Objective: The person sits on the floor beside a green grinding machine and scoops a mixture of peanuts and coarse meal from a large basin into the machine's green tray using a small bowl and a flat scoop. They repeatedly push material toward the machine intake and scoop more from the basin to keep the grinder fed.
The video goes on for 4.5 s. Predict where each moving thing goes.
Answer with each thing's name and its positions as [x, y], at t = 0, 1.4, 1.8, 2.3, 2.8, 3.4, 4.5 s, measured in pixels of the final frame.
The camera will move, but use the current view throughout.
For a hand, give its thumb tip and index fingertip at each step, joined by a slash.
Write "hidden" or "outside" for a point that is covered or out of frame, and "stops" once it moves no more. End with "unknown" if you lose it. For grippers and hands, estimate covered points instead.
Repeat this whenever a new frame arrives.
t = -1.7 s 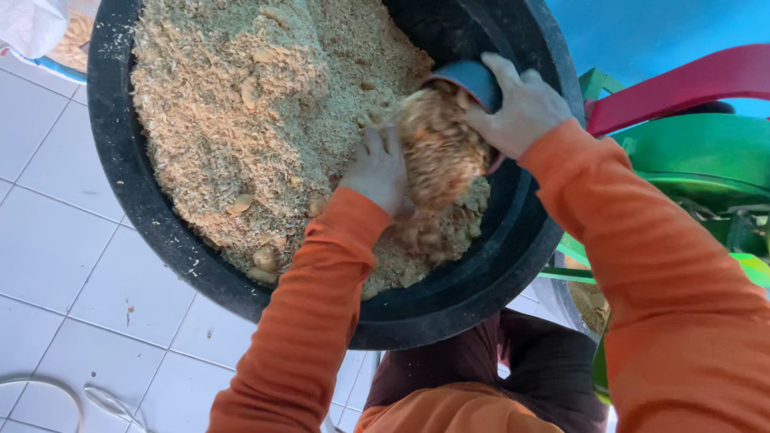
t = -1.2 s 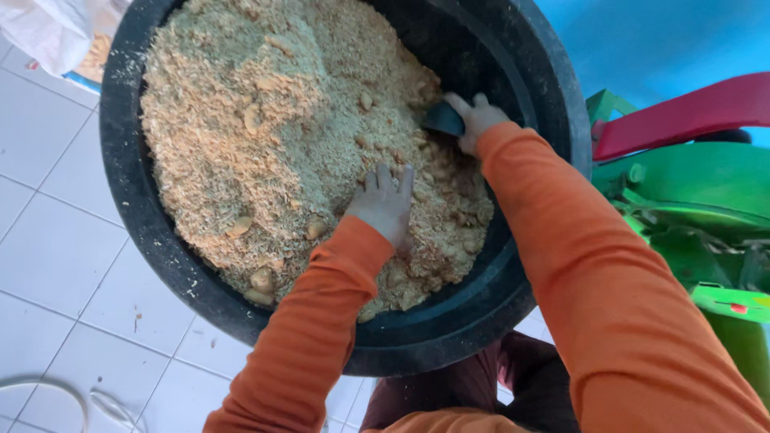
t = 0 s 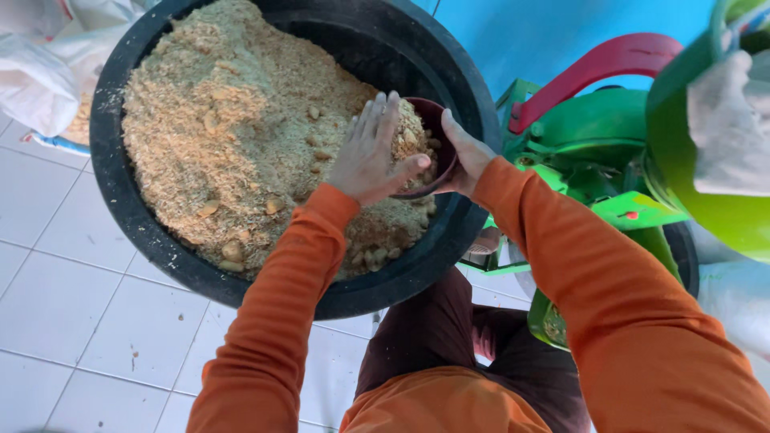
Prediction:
small black bowl: [421, 147] [633, 267] [613, 264] [638, 268] [677, 283] [616, 228] [391, 121]
left hand: [425, 161]/[390, 92] [607, 219]/[594, 202] [598, 223]/[600, 224] [604, 232]/[597, 216] [596, 235]/[579, 207] [575, 211]/[581, 185] [552, 261]/[553, 229]
right hand: [448, 110]/[415, 119] [697, 276]/[714, 241] [638, 303]/[708, 267] [631, 309]/[718, 293] [664, 340]/outside [632, 315]/[766, 304] [625, 282]/[620, 256]

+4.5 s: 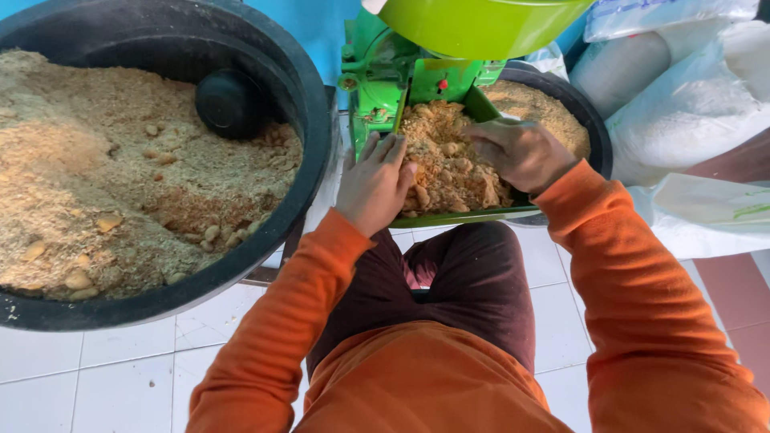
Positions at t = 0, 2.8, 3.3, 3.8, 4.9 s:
long flat scoop: [491, 124] hidden hidden hidden [512, 137]
left hand: [410, 163]/[398, 134] [421, 156]/[426, 148] [432, 153]/[434, 147] [433, 153]/[435, 143] [416, 137]/[398, 141]

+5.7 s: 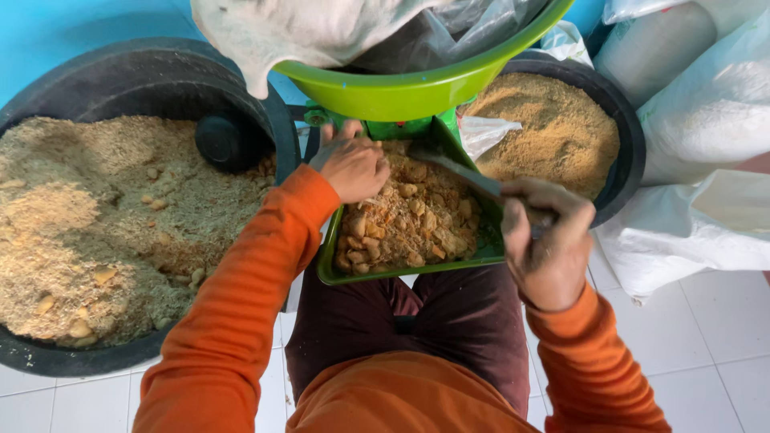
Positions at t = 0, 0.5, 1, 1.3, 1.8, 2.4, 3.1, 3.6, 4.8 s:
long flat scoop: [475, 180] [464, 188] [440, 184] [511, 200] [461, 178] [497, 202] [446, 179] [461, 172] [440, 187]
left hand: [384, 169]/[371, 174] [381, 165]/[369, 173] [378, 190]/[378, 172] [371, 219]/[375, 196] [371, 209]/[374, 202] [385, 150]/[386, 148] [377, 226]/[372, 201] stops
right hand: [510, 201]/[540, 198] [491, 216]/[523, 214] [464, 223]/[488, 216] [555, 229]/[596, 228] [498, 214]/[523, 209] [554, 238]/[581, 241] [488, 214]/[510, 211] [514, 187]/[540, 188] [485, 220]/[510, 219]

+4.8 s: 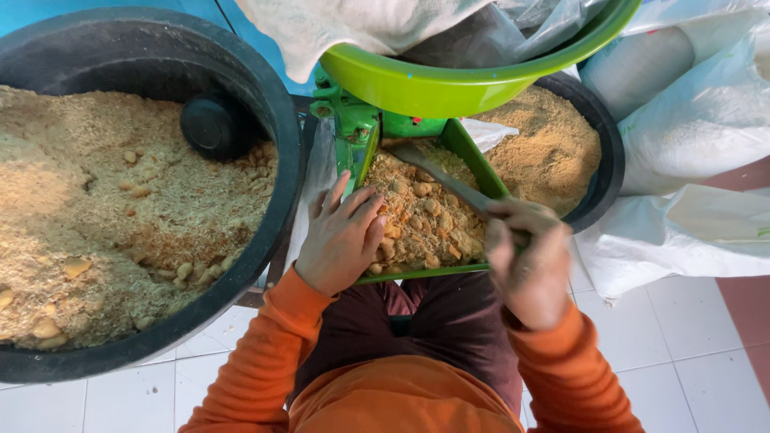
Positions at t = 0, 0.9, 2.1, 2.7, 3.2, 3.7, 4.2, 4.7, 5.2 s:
long flat scoop: [460, 189] [525, 200] [460, 182] [478, 180] [482, 181] [457, 176] [506, 199] [470, 190] [479, 182]
right hand: [504, 224]/[531, 225] [596, 248]/[626, 253] [485, 222]/[490, 207] [524, 229]/[531, 214] [530, 222]/[536, 213] [492, 226]/[499, 217] [576, 240]/[596, 231] [501, 236]/[511, 227] [514, 222]/[518, 208]

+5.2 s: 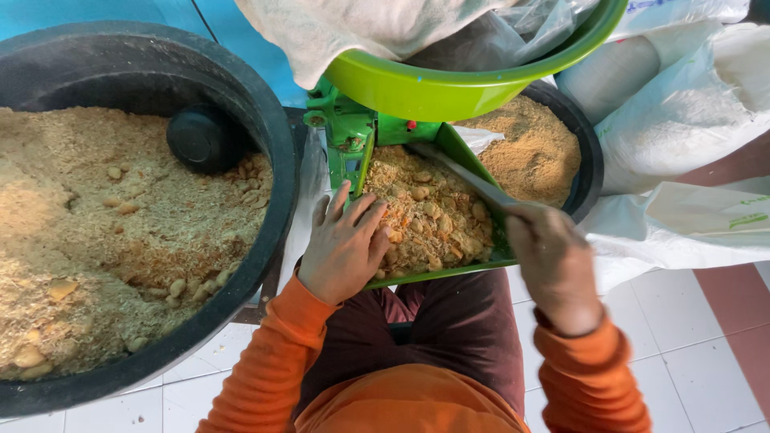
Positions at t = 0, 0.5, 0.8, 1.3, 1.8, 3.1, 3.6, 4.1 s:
long flat scoop: [475, 184] [462, 188] [447, 187] [488, 191] [536, 201] [489, 210] [474, 196] [452, 184]
right hand: [512, 222]/[514, 208] [508, 231]/[510, 217] [481, 232]/[482, 217] [535, 230]/[547, 218] [613, 232]/[649, 224] [519, 244]/[542, 247] [503, 237]/[519, 234] [470, 224]/[477, 215]

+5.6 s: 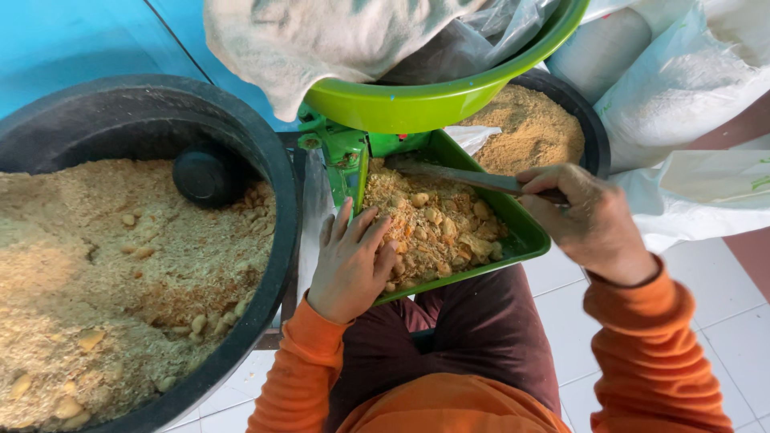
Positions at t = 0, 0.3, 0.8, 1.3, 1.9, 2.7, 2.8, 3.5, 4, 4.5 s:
long flat scoop: [472, 179] [451, 205] [499, 192] [488, 195] [451, 181] [458, 187] [451, 185] [592, 212] [533, 205] [494, 199]
left hand: [392, 247]/[385, 219] [389, 248]/[383, 222] [388, 246]/[382, 217] [391, 245]/[385, 219] [391, 246]/[383, 219] [400, 222]/[386, 196] [397, 221]/[385, 195] [423, 199]/[414, 200] [415, 182]/[418, 178] [394, 207]/[382, 188]
right hand: [534, 201]/[540, 191] [488, 244]/[497, 237] [542, 218]/[568, 206] [530, 227]/[545, 220] [476, 219]/[481, 208] [491, 218]/[501, 208] [481, 219]/[490, 209] [662, 235]/[690, 219] [591, 232]/[620, 213] [532, 237]/[563, 226]

